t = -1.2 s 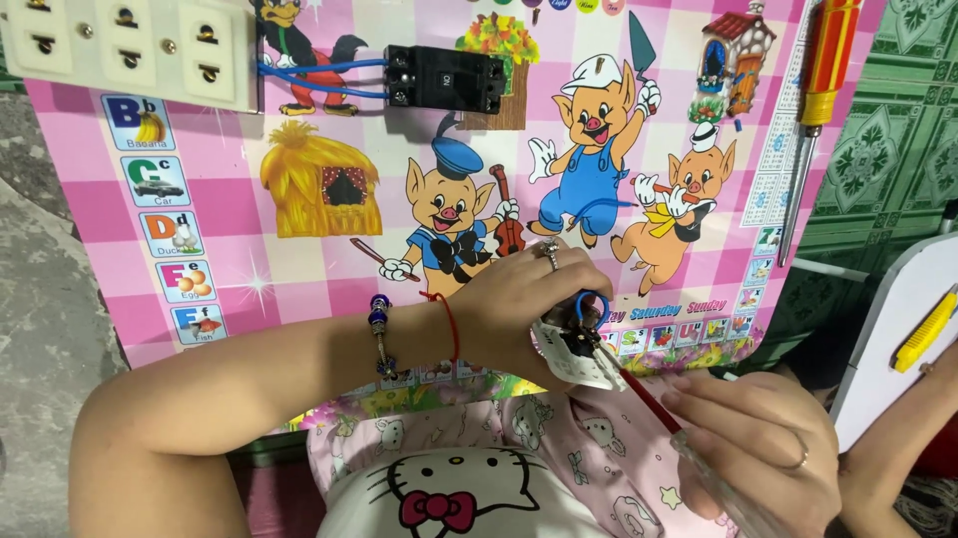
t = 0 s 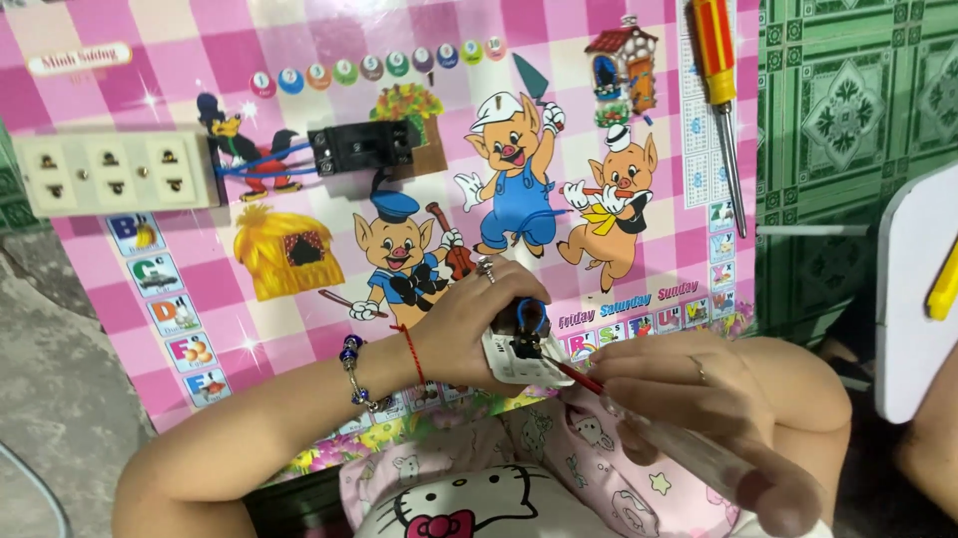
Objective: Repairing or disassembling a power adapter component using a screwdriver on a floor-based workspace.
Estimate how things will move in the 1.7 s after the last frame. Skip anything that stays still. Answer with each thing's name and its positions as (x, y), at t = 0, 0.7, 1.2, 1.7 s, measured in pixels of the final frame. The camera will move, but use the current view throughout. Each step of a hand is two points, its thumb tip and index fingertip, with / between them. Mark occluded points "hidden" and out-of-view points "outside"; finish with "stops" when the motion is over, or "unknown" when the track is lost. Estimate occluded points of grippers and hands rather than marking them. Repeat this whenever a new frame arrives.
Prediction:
red screwdriver with clear handle: (651, 427) (648, 438) (649, 441) (637, 444)
left hand: (521, 380)/(543, 304) (543, 374)/(550, 294) (509, 382)/(542, 300) (508, 379)/(538, 301)
right hand: (762, 481)/(623, 417) (649, 479)/(652, 465) (675, 509)/(606, 415) (664, 523)/(598, 416)

